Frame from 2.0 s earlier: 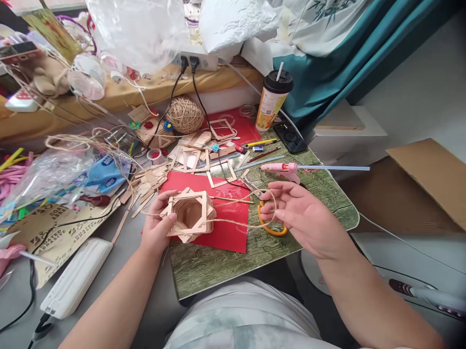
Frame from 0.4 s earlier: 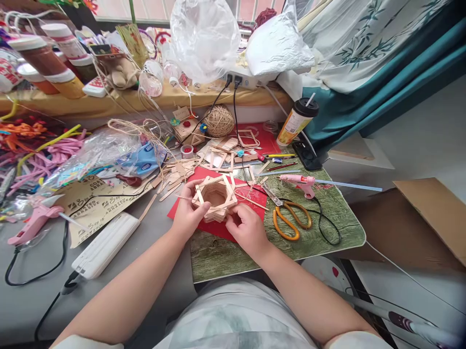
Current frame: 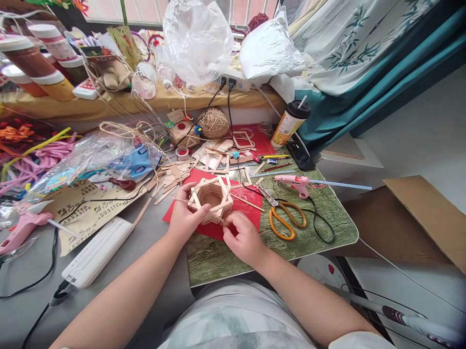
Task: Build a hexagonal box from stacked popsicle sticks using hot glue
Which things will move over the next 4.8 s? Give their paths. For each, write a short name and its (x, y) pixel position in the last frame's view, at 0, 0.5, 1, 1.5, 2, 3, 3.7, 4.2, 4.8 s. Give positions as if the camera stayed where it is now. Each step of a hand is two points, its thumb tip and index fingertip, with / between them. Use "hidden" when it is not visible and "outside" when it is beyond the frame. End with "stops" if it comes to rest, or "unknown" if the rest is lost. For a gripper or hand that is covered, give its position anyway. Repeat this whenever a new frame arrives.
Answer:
piece of jute twine: (223, 225) (212, 235) (227, 226) (211, 227) (210, 226) (214, 227) (211, 241) (212, 235) (215, 242)
right hand: (227, 228)/(227, 231) (219, 253)/(221, 256) (236, 213)/(231, 212) (226, 181)/(229, 185) (240, 209)/(238, 207) (220, 221)/(226, 221) (217, 241)/(214, 240) (231, 220)/(229, 222) (227, 239)/(226, 241)

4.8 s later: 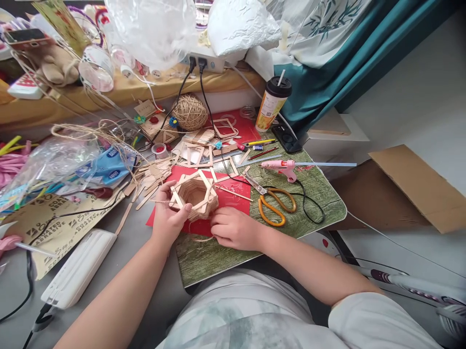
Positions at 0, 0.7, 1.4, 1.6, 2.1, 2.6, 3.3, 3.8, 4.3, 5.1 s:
star-shaped popsicle stick box: (194, 195) (194, 195) (194, 196) (194, 195) (193, 197) (194, 195) (195, 196) (201, 196) (203, 196) (206, 194)
piece of jute twine: (202, 240) (202, 250) (195, 252) (200, 248) (204, 263) (212, 262) (213, 264) (212, 254) (220, 247) (226, 240)
left hand: (193, 203)/(177, 183) (193, 203)/(177, 183) (194, 203)/(178, 184) (193, 204)/(177, 184) (192, 204)/(177, 184) (194, 204)/(178, 184) (195, 205)/(179, 185) (185, 203)/(180, 185) (179, 196)/(185, 187) (190, 208)/(186, 193)
right hand: (215, 236)/(215, 238) (216, 273)/(217, 282) (209, 278)/(208, 282) (228, 249)/(215, 254) (212, 220)/(213, 222) (214, 223)/(213, 226) (211, 225)/(208, 226) (214, 211)/(213, 209) (222, 201)/(227, 202) (225, 199)/(228, 198)

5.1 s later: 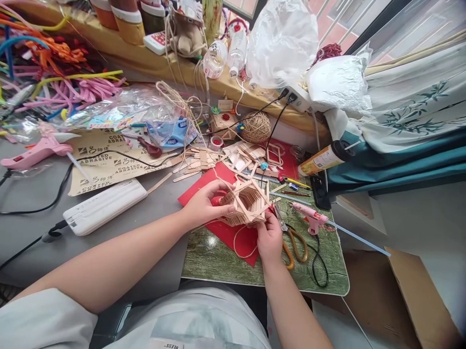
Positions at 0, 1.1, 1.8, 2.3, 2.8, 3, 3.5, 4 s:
star-shaped popsicle stick box: (246, 203) (251, 205) (246, 205) (248, 207) (253, 212) (254, 211) (253, 213) (248, 210)
piece of jute twine: (240, 253) (241, 251) (245, 255) (270, 243) (251, 246) (249, 247) (283, 246) (303, 245)
left hand: (235, 208)/(234, 193) (233, 217)/(240, 189) (230, 204)/(229, 171) (227, 194)/(222, 186) (257, 231)/(263, 226) (272, 231)/(278, 228) (272, 226)/(269, 221) (258, 210)/(255, 203)
right hand: (258, 216)/(257, 216) (265, 217)/(264, 215) (267, 218)/(269, 218) (293, 237)/(293, 233) (262, 248)/(266, 226) (265, 248)/(267, 231) (305, 245)/(300, 238) (365, 262)/(352, 232)

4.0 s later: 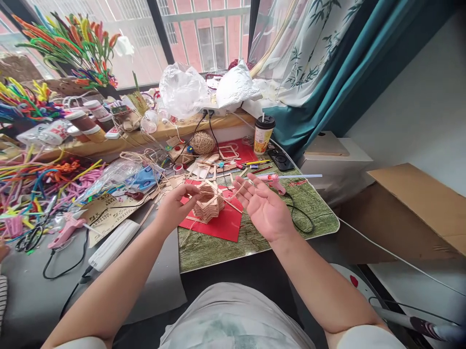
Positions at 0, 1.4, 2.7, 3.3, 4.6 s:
piece of jute twine: (232, 202) (172, 223) (130, 242) (133, 235) (133, 235)
left hand: (199, 196)/(199, 193) (190, 230)/(190, 233) (128, 266)/(123, 270) (148, 237)/(145, 230) (189, 221)/(192, 222)
right hand: (255, 189)/(250, 176) (199, 213)/(202, 181) (196, 210)/(198, 182) (198, 210)/(205, 185) (204, 215)/(201, 205)

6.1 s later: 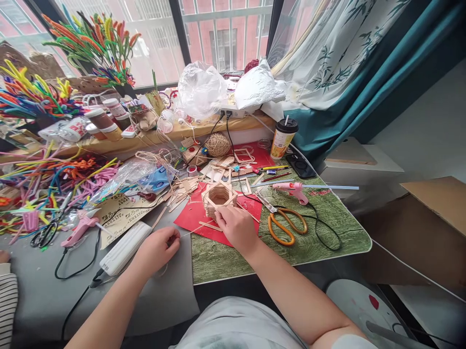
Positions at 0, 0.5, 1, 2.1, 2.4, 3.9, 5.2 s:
piece of jute twine: (186, 233) (183, 257) stops
left hand: (176, 241)/(176, 242) (196, 214)/(200, 204) (211, 215)/(210, 196) (144, 198)/(142, 197) (104, 187)/(105, 185) (206, 192)/(209, 187) (204, 188)/(206, 176)
right hand: (219, 213)/(218, 217) (221, 219)/(225, 224) (228, 212)/(235, 207) (230, 213)/(236, 210) (230, 214)/(236, 210) (223, 221)/(220, 219) (223, 237)/(214, 232)

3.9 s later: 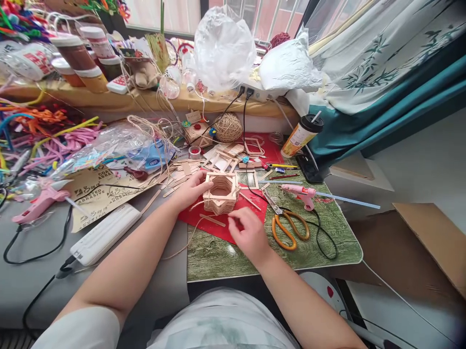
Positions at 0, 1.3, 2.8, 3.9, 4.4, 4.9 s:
piece of jute twine: (186, 245) (186, 245) (186, 245) (197, 255) (199, 254) (205, 263)
left hand: (214, 182)/(215, 176) (215, 178)/(217, 163) (219, 208)/(212, 205) (224, 210)/(226, 198) (228, 207)/(226, 201) (202, 168)/(203, 170)
right hand: (230, 219)/(226, 216) (225, 235)/(216, 228) (220, 239)/(222, 243) (222, 244)/(226, 249) (220, 245)/(223, 249) (219, 243)/(220, 249)

